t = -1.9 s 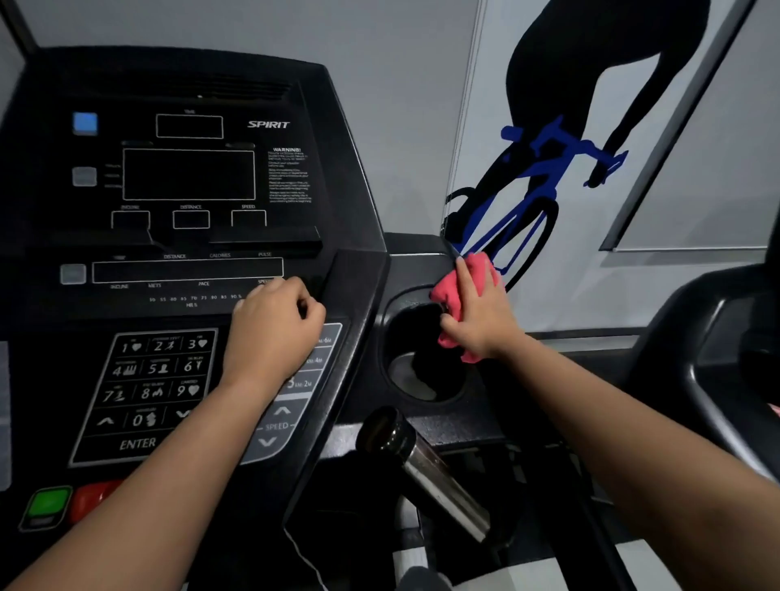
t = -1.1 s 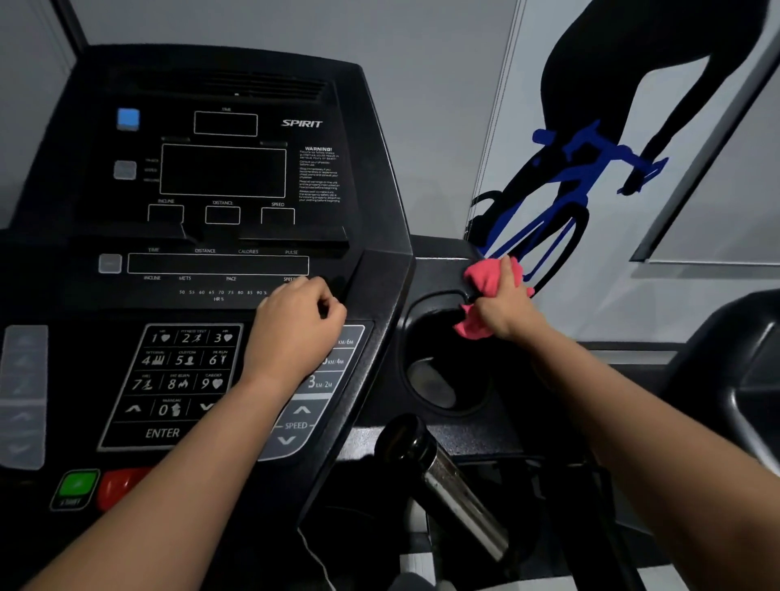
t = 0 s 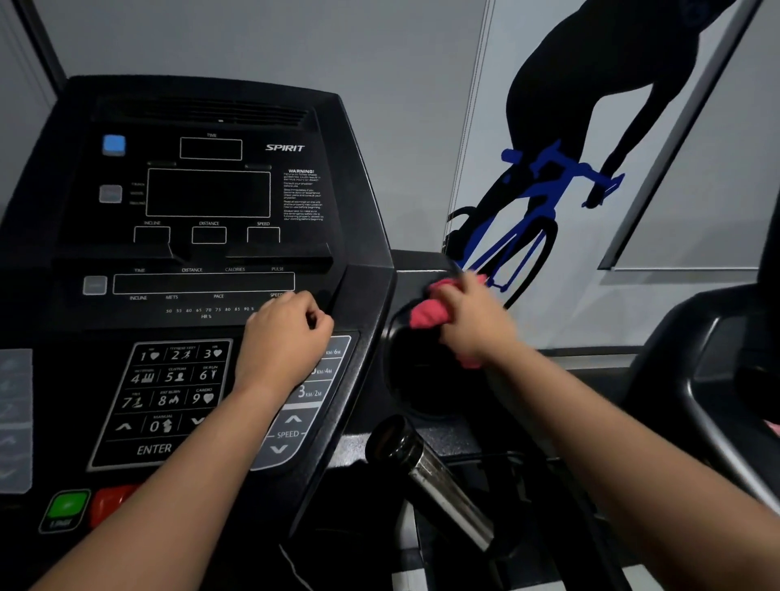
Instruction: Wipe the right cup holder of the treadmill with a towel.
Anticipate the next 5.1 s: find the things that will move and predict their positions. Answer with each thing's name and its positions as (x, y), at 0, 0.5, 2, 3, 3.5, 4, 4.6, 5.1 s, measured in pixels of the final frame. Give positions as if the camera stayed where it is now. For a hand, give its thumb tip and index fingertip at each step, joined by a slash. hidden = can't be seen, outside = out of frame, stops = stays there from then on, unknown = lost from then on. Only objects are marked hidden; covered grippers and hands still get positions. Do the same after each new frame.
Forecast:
pink towel: (441, 308) (462, 278) (489, 319) (387, 391) (366, 460) (369, 457) (373, 475) (371, 444)
right hand: (446, 322)/(434, 287) (455, 286)/(466, 266) (488, 309)/(505, 299) (378, 387)/(366, 383) (365, 484)/(343, 447) (353, 443)/(351, 431) (380, 500)/(334, 455) (369, 488)/(356, 421)

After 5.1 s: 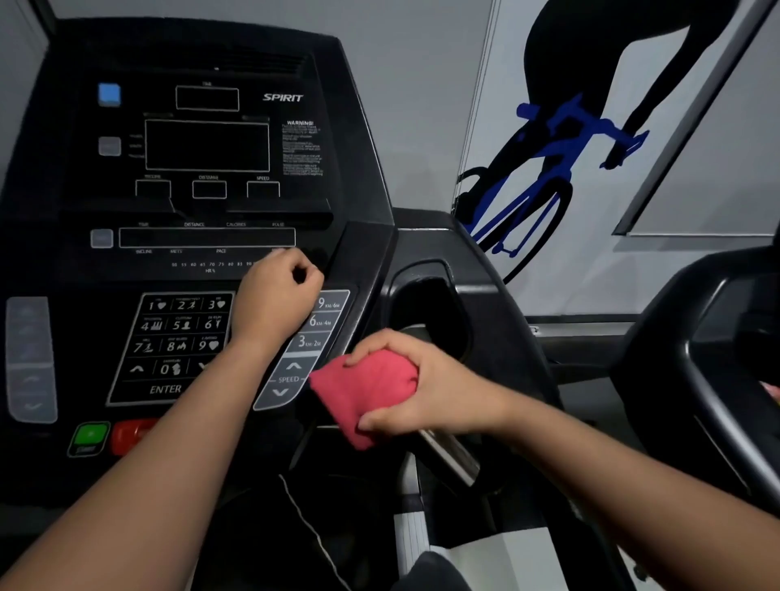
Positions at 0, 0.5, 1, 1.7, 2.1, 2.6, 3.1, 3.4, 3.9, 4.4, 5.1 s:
pink towel: (363, 390) (352, 399) (364, 412) (352, 407) (367, 397) (353, 395) (349, 414) (348, 392) (362, 395) (375, 389) (389, 384)
right hand: (362, 429)/(349, 368) (354, 426)/(329, 376) (367, 434)/(329, 400) (342, 406)/(336, 388) (356, 428)/(351, 367) (357, 421)/(328, 377) (351, 406)/(340, 407) (351, 410)/(327, 375) (350, 367)/(354, 369) (365, 443)/(378, 344) (392, 351)/(376, 350)

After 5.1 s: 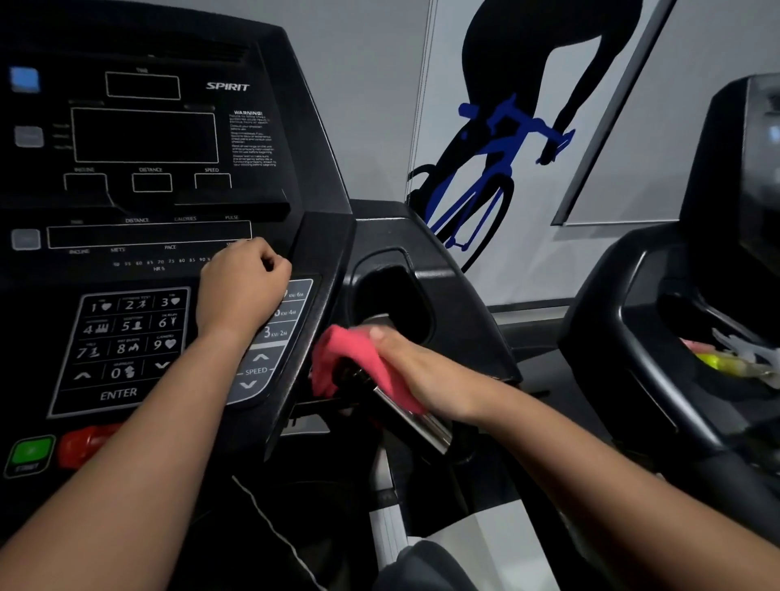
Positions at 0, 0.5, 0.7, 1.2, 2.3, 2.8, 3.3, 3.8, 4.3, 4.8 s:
pink towel: (360, 363) (350, 342) (329, 375) (343, 364) (370, 372) (350, 372) (340, 367) (357, 374) (400, 396) (384, 380)
right hand: (361, 329)/(344, 333) (333, 394)/(327, 337) (319, 385)/(318, 341) (322, 401)/(337, 334) (353, 401)/(339, 342) (342, 414)/(329, 351) (335, 407)/(329, 341) (317, 356)/(332, 363) (368, 330)/(379, 398) (361, 357)/(343, 356)

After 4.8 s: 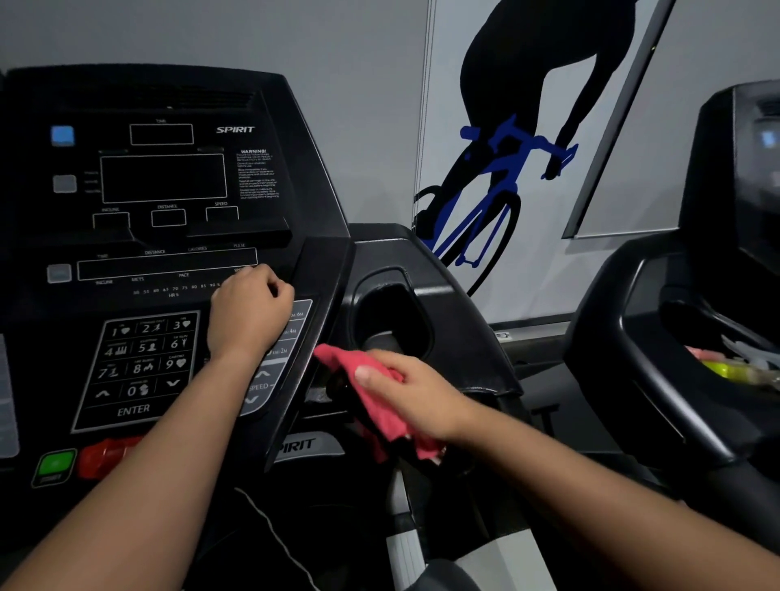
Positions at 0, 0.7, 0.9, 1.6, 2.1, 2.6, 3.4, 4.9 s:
pink towel: (375, 392) (368, 380) (322, 385) (373, 400) (335, 375) (338, 379) (367, 381) (368, 403)
left hand: (277, 281)/(278, 293) (277, 280)/(277, 293) (275, 280)/(276, 293) (276, 279)/(277, 292) (276, 280)/(277, 292) (277, 281)/(276, 291) (276, 281)/(275, 293) (400, 323)/(407, 335)
right hand: (350, 369)/(338, 371) (365, 353)/(327, 349) (308, 372)/(297, 333) (344, 435)/(349, 370) (314, 405)/(321, 340) (318, 413)/(321, 364) (340, 399)/(324, 304) (342, 429)/(338, 398)

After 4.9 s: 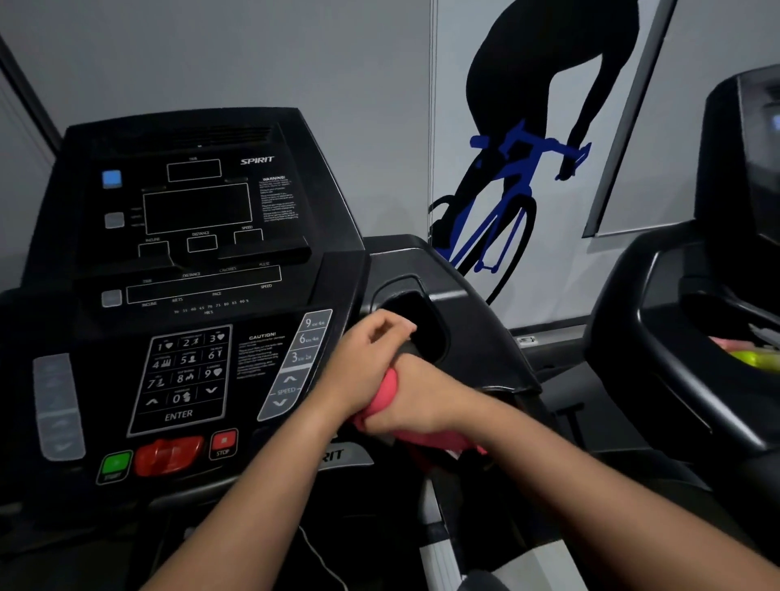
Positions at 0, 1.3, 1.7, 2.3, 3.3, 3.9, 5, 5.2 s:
pink towel: (388, 402) (428, 429) (389, 401) (445, 428) (435, 444) (473, 446) (472, 430) (476, 424)
left hand: (413, 325)/(421, 336) (417, 331)/(437, 342) (412, 337)/(430, 342) (401, 339)/(413, 342) (390, 333)/(399, 340) (390, 333)/(399, 339) (382, 338)/(390, 345) (382, 340)/(391, 346)
right hand: (365, 426)/(360, 398) (404, 457)/(403, 401) (356, 414)/(369, 363) (430, 409)/(418, 397) (456, 428)/(459, 385) (425, 416)/(425, 397) (475, 429)/(468, 406) (488, 438)/(485, 412)

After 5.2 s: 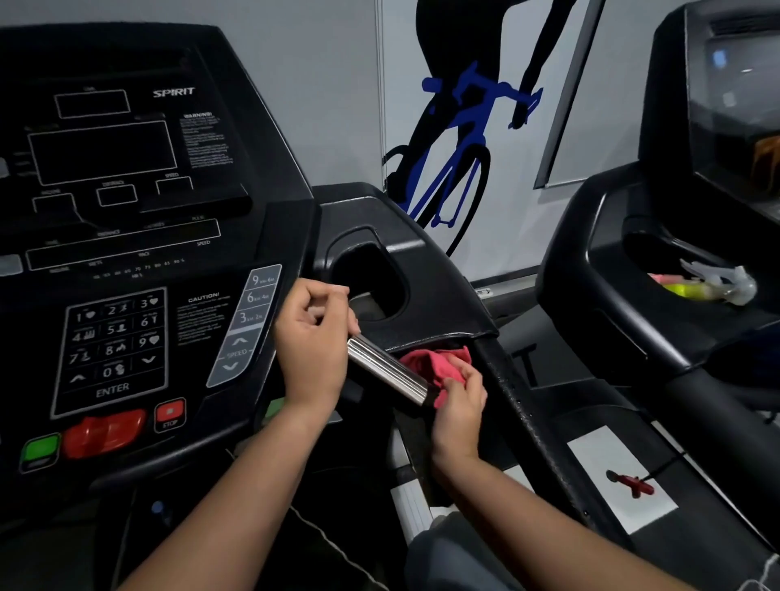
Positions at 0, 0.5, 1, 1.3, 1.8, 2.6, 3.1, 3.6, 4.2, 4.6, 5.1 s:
pink towel: (436, 369) (428, 371) (410, 365) (392, 338) (417, 397) (433, 372) (428, 372) (434, 370) (434, 368) (409, 374) (433, 362)
left hand: (336, 291)/(345, 297) (338, 292)/(346, 300) (341, 294)/(349, 302) (344, 293)/(352, 302) (353, 301)/(358, 318) (333, 304)/(344, 324) (328, 305)/(335, 330) (332, 308)/(342, 327) (332, 309)/(340, 329) (336, 312)/(357, 328) (335, 311)/(357, 324)
right hand: (449, 381)/(445, 357) (426, 371)/(399, 360) (440, 361)/(411, 358) (379, 357)/(364, 339) (430, 362)/(419, 383) (403, 369)/(401, 355) (447, 364)/(417, 351) (432, 375)/(422, 362) (431, 360)/(408, 360) (424, 366)/(411, 366) (438, 369)/(417, 363)

